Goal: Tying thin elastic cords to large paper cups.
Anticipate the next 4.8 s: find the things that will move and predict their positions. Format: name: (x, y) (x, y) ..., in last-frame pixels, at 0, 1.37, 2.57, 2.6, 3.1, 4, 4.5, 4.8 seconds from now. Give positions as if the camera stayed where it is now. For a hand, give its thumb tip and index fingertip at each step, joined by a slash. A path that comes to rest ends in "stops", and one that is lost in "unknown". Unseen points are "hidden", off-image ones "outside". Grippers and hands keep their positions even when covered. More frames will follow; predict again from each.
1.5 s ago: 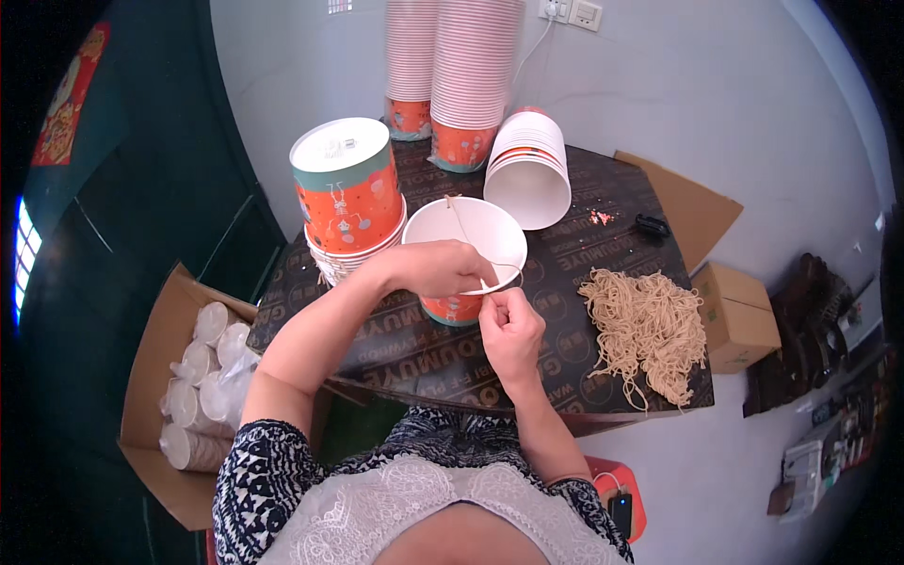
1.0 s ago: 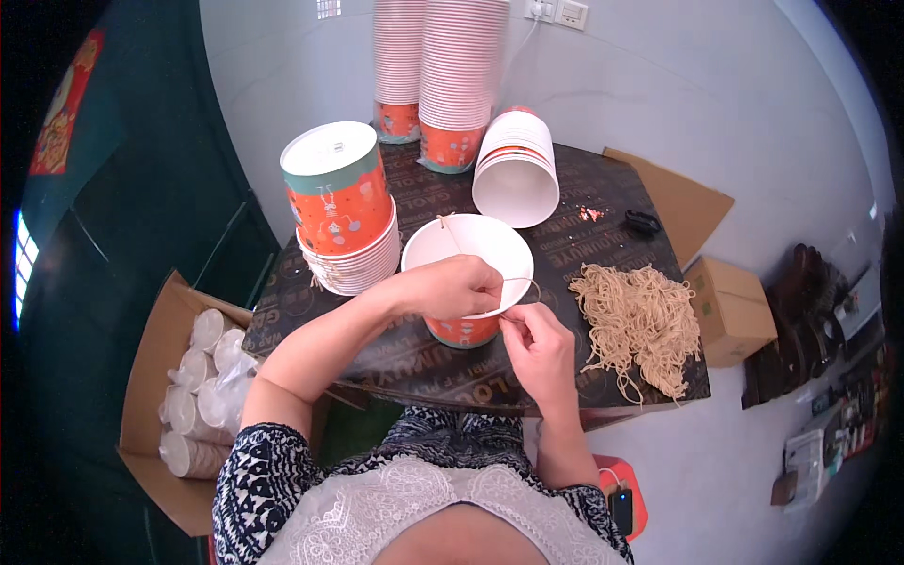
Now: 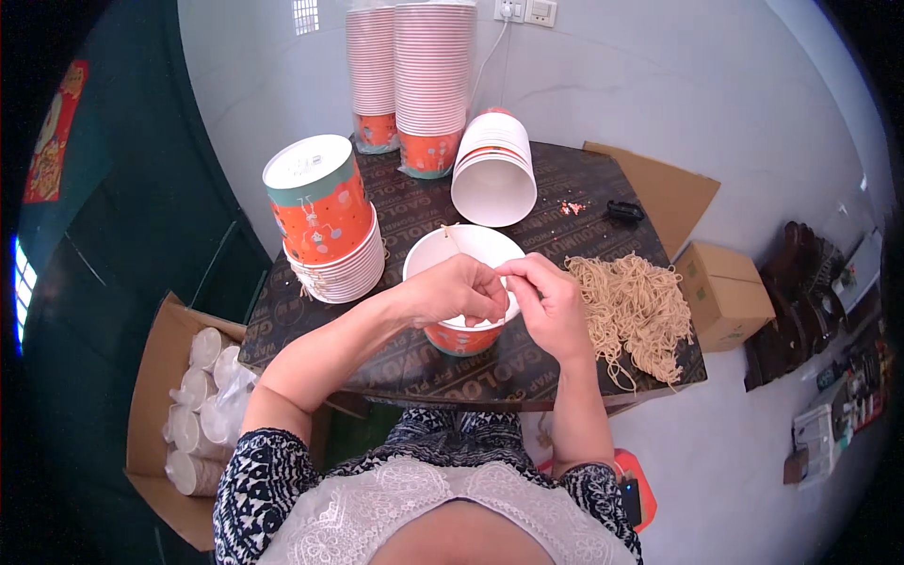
thin tan cord: (499, 281) (502, 295) (489, 296) (489, 297) (490, 292) (493, 296) (486, 309) (487, 311)
left hand: (494, 314)/(498, 315) (498, 308)/(493, 300) (485, 288)/(481, 290) (484, 288)/(480, 290) (485, 284)/(481, 288) (483, 296)/(475, 290) (475, 323)/(474, 316) (478, 317)/(477, 313)
right hand: (516, 276)/(506, 270) (513, 295)/(513, 290) (506, 328)/(512, 326) (504, 331)/(509, 329) (502, 320)/(505, 320) (499, 306)/(504, 304) (498, 308)/(504, 307) (493, 316)/(496, 314)

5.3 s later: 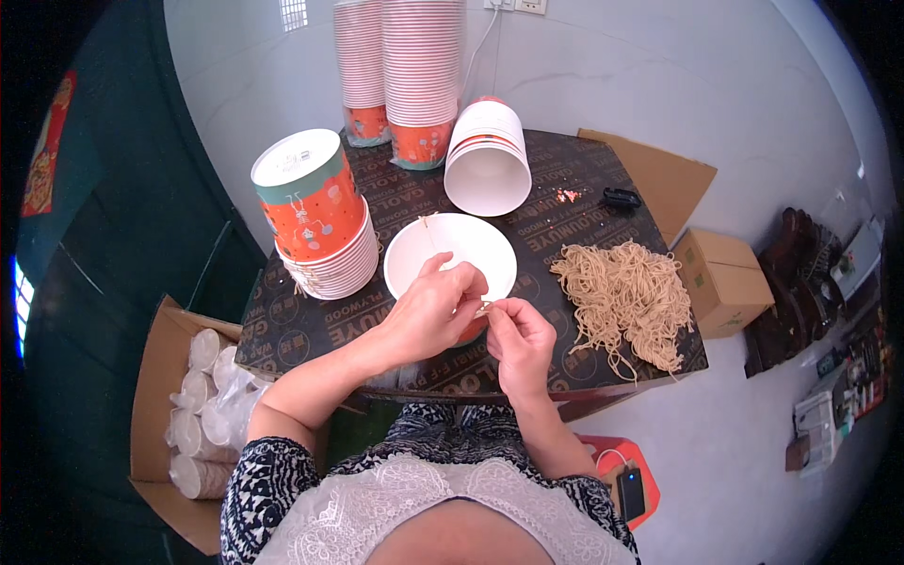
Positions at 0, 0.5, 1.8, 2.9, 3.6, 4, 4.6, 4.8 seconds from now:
orange paper cup: (451, 273) (452, 273) (391, 277) (309, 154) (306, 191) stops
thin tan cord: (482, 304) (486, 307) (417, 275) hidden hidden hidden hidden hidden
left hand: (472, 305)/(475, 300) (468, 306)/(470, 306) (377, 358)/(292, 287) (302, 210)/(285, 114) (414, 279)/(420, 251) (483, 293)/(486, 279) (456, 195)/(453, 180) (467, 159)/(470, 146)
right hand: (490, 311)/(486, 313) (506, 307)/(502, 316) (435, 353)/(430, 342) (465, 335)/(460, 330) (458, 342)/(454, 338) (459, 342)/(457, 336) (470, 338)/(468, 335) (469, 337)/(468, 334)

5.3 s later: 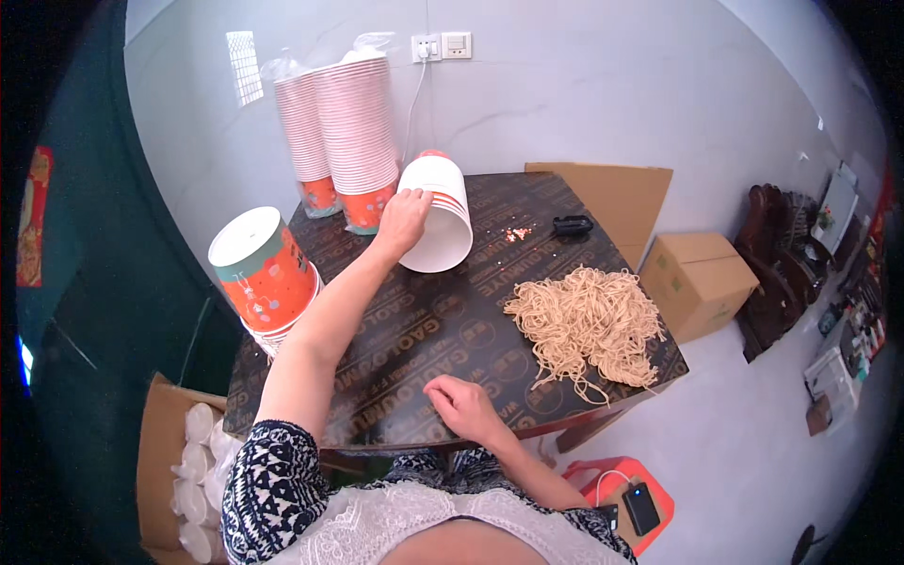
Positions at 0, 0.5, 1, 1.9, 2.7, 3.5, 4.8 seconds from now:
orange paper cup: (435, 237) (429, 248) (428, 254) (401, 301) (398, 337) stops
left hand: (419, 209)/(423, 202) (407, 220)/(414, 209) (405, 221)/(404, 215) (379, 256)/(371, 246) (342, 297)/(334, 302) (372, 413)/(369, 400) (352, 402)/(349, 392)
right hand: (431, 392)/(429, 389) (430, 393)/(428, 390) (431, 391)/(429, 388) (432, 391)/(432, 389) (573, 361)/(575, 357) (570, 330)/(569, 324) (581, 269)/(582, 270)

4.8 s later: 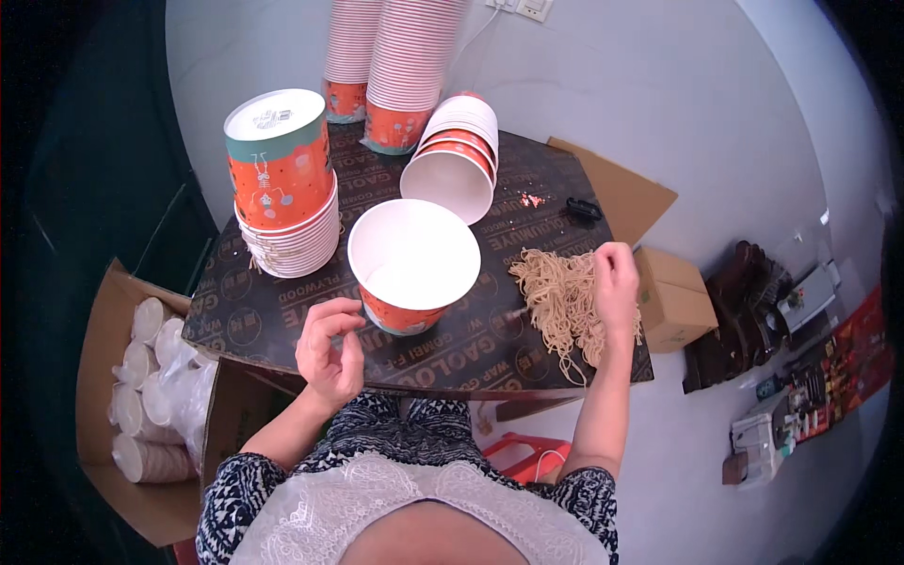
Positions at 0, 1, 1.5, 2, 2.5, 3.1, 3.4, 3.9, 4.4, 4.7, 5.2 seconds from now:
thin tan cord: (595, 275) (472, 350) (489, 315) (459, 344) (452, 334) (454, 302) (453, 301) (509, 342) (514, 344) (507, 298) (466, 273)
left hand: (348, 330)/(351, 319) (453, 371)/(462, 375) (412, 351)/(413, 353) (444, 354)/(444, 348) (433, 333)/(430, 329) (404, 266)/(402, 268) (417, 260)/(414, 255) (440, 290)/(440, 289) (457, 279)/(447, 287) (454, 285)/(451, 286) (461, 300)/(458, 297)
right hand: (600, 256)/(600, 257) (490, 338)/(492, 338) (541, 294)/(541, 294) (450, 346)/(445, 329) (452, 336)/(453, 337) (457, 308)/(459, 314) (454, 302)/(456, 309) (452, 296)/(453, 299) (446, 307)/(439, 305) (467, 302)/(458, 302) (469, 264)/(469, 264)

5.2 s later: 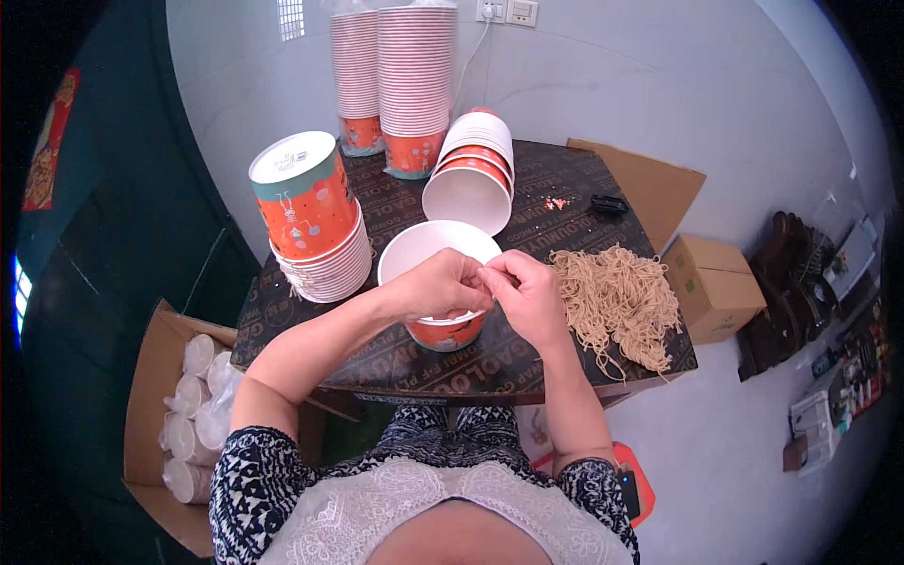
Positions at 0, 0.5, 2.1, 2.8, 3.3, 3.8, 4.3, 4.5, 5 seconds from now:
thin tan cord: (487, 280) (508, 290) (494, 281) (501, 285) (498, 289) (492, 290) (490, 295) stops
left hand: (486, 306)/(483, 304) (489, 295)/(485, 295) (480, 294)/(478, 287) (481, 292)/(478, 286) (473, 280)/(471, 277) (483, 288)/(484, 284) (485, 292)/(488, 287) (484, 297)/(484, 292) (484, 294)/(482, 293)
right hand: (489, 271)/(488, 270) (514, 298)/(513, 292) (499, 290)/(493, 273) (495, 301)/(499, 296) (502, 310)/(504, 307) (498, 289)/(491, 297) (495, 291)/(491, 297) (495, 290)/(492, 295) (503, 302)/(499, 299)

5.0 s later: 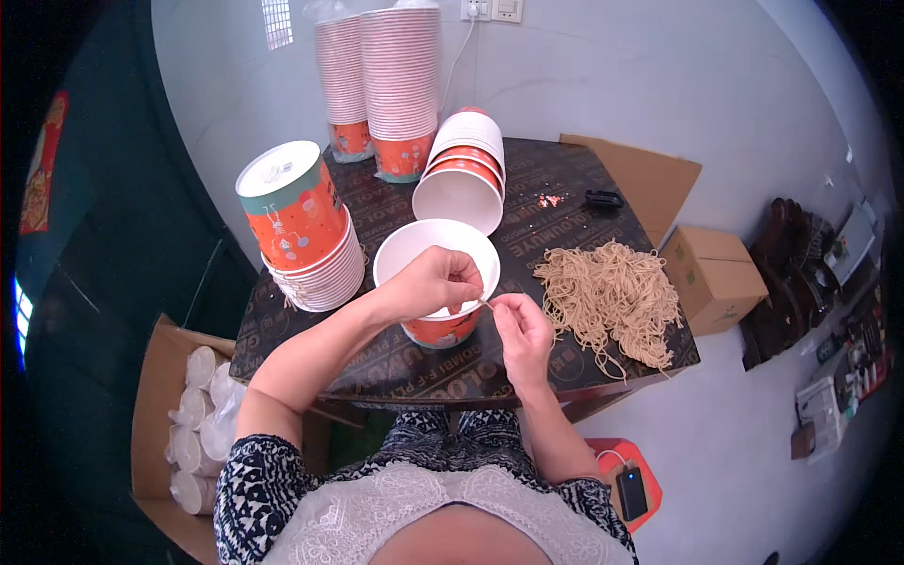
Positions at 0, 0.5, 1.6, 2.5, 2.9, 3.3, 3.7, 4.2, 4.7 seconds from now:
thin tan cord: (486, 304) (498, 316) (515, 303) (498, 276) (492, 281) (498, 258) (500, 245) (498, 243) (488, 250)
left hand: (476, 297)/(475, 296) (471, 290)/(467, 295) (479, 299)/(500, 255) (445, 369)/(443, 370) (431, 372)/(430, 369) (424, 328)/(432, 307) (456, 308)/(462, 291) (449, 300)/(457, 292) (458, 306)/(456, 307)
right hand: (496, 304)/(492, 301) (516, 329)/(515, 325) (525, 322)/(503, 326) (506, 335)/(524, 304) (449, 368)/(444, 345) (498, 313)/(492, 291) (476, 312)/(480, 285) (473, 308)/(480, 286) (471, 311)/(477, 292)

